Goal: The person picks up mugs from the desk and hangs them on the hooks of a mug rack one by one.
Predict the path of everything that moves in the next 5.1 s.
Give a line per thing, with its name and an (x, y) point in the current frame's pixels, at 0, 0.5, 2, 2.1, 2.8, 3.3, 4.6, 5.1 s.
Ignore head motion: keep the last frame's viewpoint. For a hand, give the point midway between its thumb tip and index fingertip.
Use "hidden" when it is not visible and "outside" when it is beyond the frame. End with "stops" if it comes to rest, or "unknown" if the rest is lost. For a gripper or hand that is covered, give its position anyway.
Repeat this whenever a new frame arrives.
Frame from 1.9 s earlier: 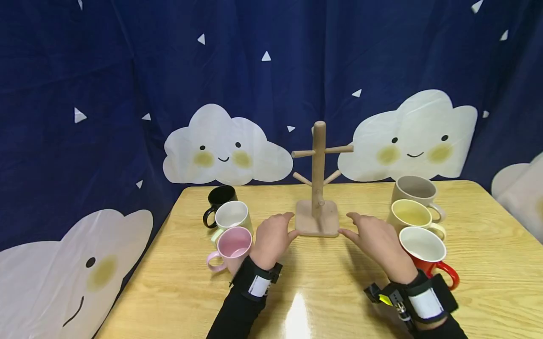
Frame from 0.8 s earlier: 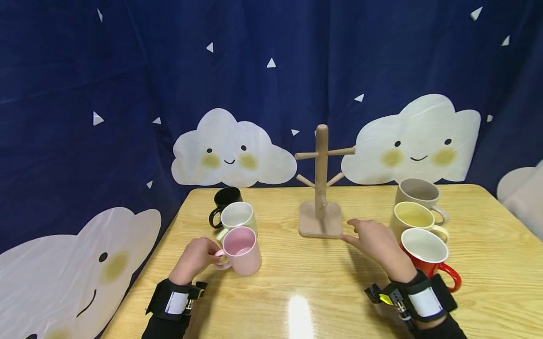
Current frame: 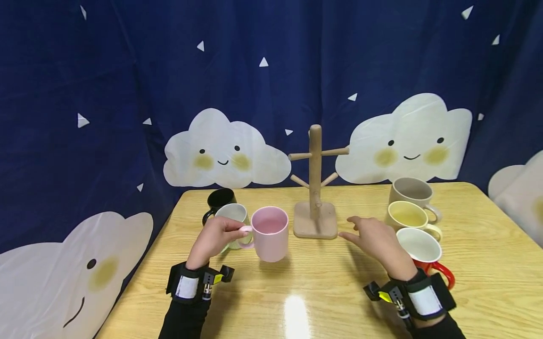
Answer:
pink mug: (270, 234) (322, 233) (321, 240) (320, 241) (347, 221) (340, 217) (326, 216) (327, 216)
left hand: (252, 232) (300, 224) (298, 229) (298, 229) (278, 217) (276, 217) (279, 219) (280, 220)
right hand: (346, 228) (350, 226) (317, 227) (318, 227) (347, 208) (345, 205) (337, 211) (343, 209)

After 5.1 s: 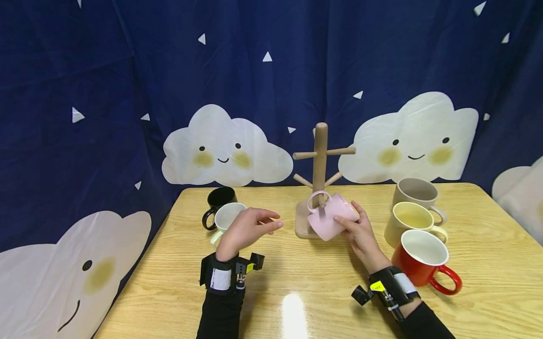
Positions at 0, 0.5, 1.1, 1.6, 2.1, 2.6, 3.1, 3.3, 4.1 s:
pink mug: (332, 218) (319, 221) (323, 219) stops
left hand: (284, 221) (285, 222) (279, 219) (273, 217) (273, 219) (277, 227) stops
right hand: (347, 210) (343, 209) (389, 182) (387, 198) (374, 223) (361, 237) (361, 236) (363, 228) (325, 122)

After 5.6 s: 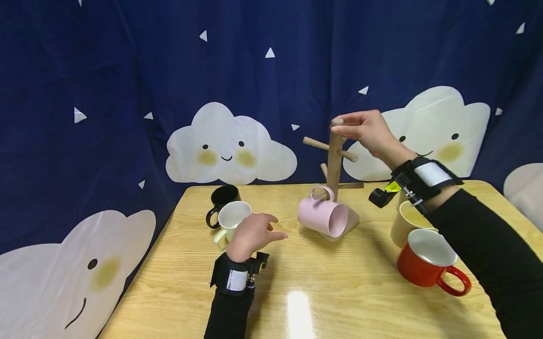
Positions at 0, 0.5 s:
right hand: (336, 126) (326, 132)

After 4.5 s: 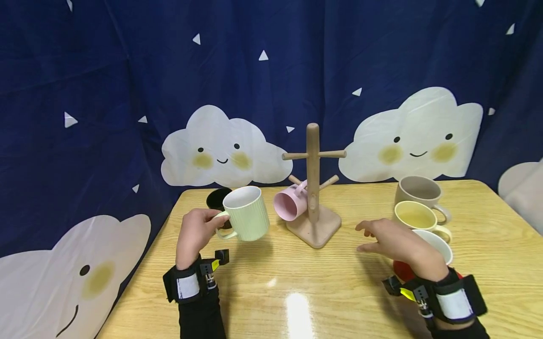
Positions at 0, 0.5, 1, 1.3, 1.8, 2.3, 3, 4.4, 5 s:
light green ribbed mug: (247, 213) (251, 214) (293, 225) (314, 237) (323, 245) (323, 243) (323, 243) (336, 222) (335, 221)
left hand: (229, 218) (233, 216) (271, 224) (292, 229) (301, 235) (300, 233) (298, 228) (285, 229) (288, 231)
right hand: (359, 241) (359, 242) (358, 242) (358, 242) (361, 229) (332, 219) (322, 229) (340, 213) (341, 212)

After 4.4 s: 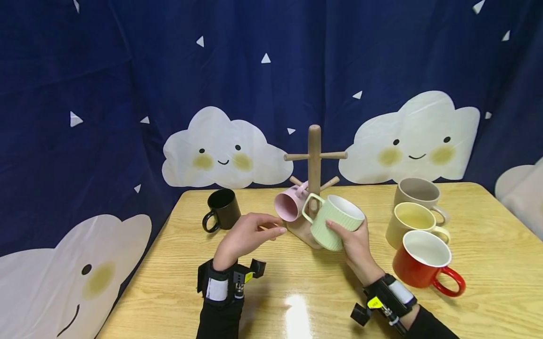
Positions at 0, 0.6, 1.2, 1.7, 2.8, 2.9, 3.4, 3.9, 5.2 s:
light green ribbed mug: (337, 222) (336, 221) (334, 222) (332, 221) (289, 210) stops
left hand: (287, 229) (290, 231) (291, 231) (291, 231) (271, 222) (271, 221) (271, 222) (274, 226) (281, 231)
right hand: (340, 214) (342, 212) (348, 210) (345, 211) (392, 182) (385, 191) (377, 226) (367, 176) (317, 136)

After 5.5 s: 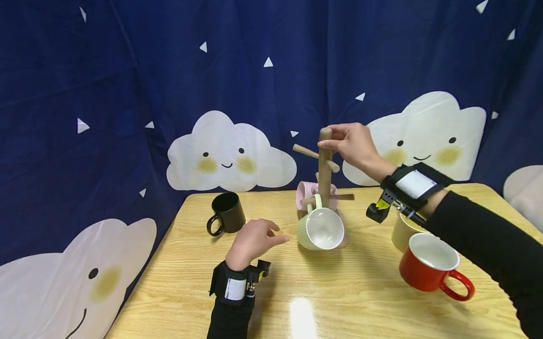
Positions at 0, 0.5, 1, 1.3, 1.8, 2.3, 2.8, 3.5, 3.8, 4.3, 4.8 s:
left hand: (287, 235) (287, 235) (287, 236) (289, 236) (288, 236) (287, 235) (290, 237) (253, 206) (207, 206) (220, 219) (210, 209)
right hand: (324, 139) (325, 143) (322, 144) (323, 138) (400, 186) (419, 204) (386, 228) (379, 238) (377, 239) (377, 242) (377, 245)

